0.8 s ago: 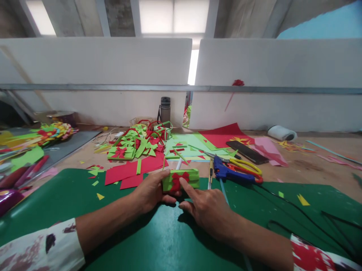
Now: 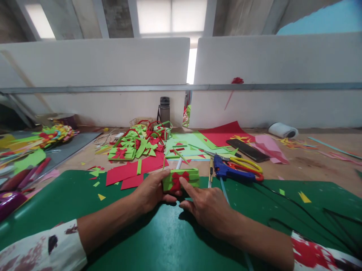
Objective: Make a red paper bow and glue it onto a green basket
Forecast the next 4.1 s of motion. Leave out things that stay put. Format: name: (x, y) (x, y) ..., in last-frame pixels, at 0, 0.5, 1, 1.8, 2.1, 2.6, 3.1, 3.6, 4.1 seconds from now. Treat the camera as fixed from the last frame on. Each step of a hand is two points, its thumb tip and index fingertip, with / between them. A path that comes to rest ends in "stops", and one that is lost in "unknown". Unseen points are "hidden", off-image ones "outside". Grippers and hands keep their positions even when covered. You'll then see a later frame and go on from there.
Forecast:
green paper basket with red bow: (181, 180) (176, 174) (149, 168) (116, 159) (116, 159) (116, 159) (111, 156) (110, 160) (110, 160)
left hand: (171, 170)/(181, 175) (163, 164)/(173, 169) unknown
right hand: (181, 203)/(179, 179) (185, 210)/(178, 192) (186, 206)/(177, 190) (147, 190)/(140, 179) (147, 191)/(140, 180) (147, 191)/(140, 180) (156, 190)/(148, 177) (172, 200)/(167, 186) (208, 190)/(204, 185)

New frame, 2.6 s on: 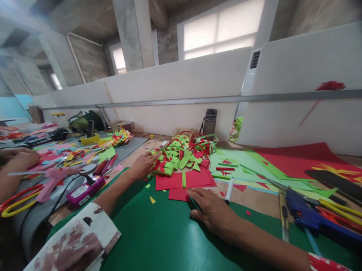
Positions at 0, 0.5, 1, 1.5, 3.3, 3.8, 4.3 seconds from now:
left hand: (157, 168)/(160, 159) (154, 166)/(158, 157) (183, 185)/(189, 176) (269, 225)/(276, 230) (279, 182)/(277, 176) (278, 178)/(276, 172) unknown
right hand: (194, 212)/(185, 196) (204, 214)/(195, 196) (227, 236)/(219, 214) (285, 244)/(276, 233) outside/(285, 270) (285, 270)/(280, 263) outside/(278, 259)

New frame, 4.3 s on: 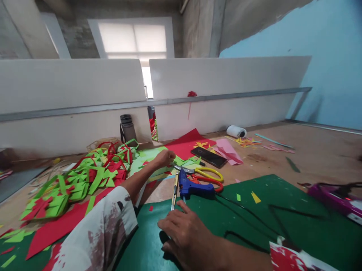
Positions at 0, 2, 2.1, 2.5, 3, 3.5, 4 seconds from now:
large light green paper sheet: (159, 158) (159, 158) (159, 158) (159, 158) (159, 158) (163, 160) (174, 160)

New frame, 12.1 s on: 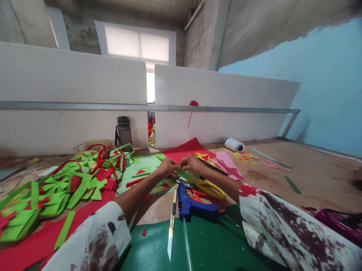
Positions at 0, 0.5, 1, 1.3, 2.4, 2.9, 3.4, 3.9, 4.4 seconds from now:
large light green paper sheet: (182, 175) (182, 172) (177, 169) (171, 162) hidden hidden hidden (120, 219) (124, 222)

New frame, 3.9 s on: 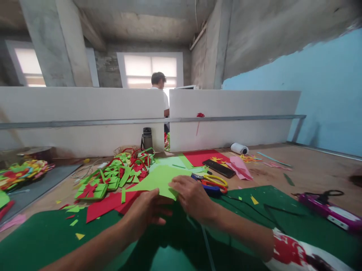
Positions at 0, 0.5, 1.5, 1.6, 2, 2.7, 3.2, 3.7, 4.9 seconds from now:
large light green paper sheet: (161, 181) (162, 186) (156, 197) (157, 198) (158, 199) (158, 200) (160, 202) (155, 207) (156, 233)
left hand: (159, 188)/(169, 198) (158, 207)/(159, 213) (158, 228)/(157, 236) (159, 230)/(158, 237) (160, 217)/(160, 219) (160, 213)/(158, 219) (155, 194)/(151, 209) (161, 247)/(160, 254) outside
right hand: (174, 193)/(168, 187) (174, 204)/(174, 213) (176, 210)/(178, 209) (173, 220)/(174, 211) (173, 225)/(177, 237) (170, 230)/(177, 242) (169, 235)/(174, 245) (170, 237)/(178, 248) (201, 222)/(190, 208)

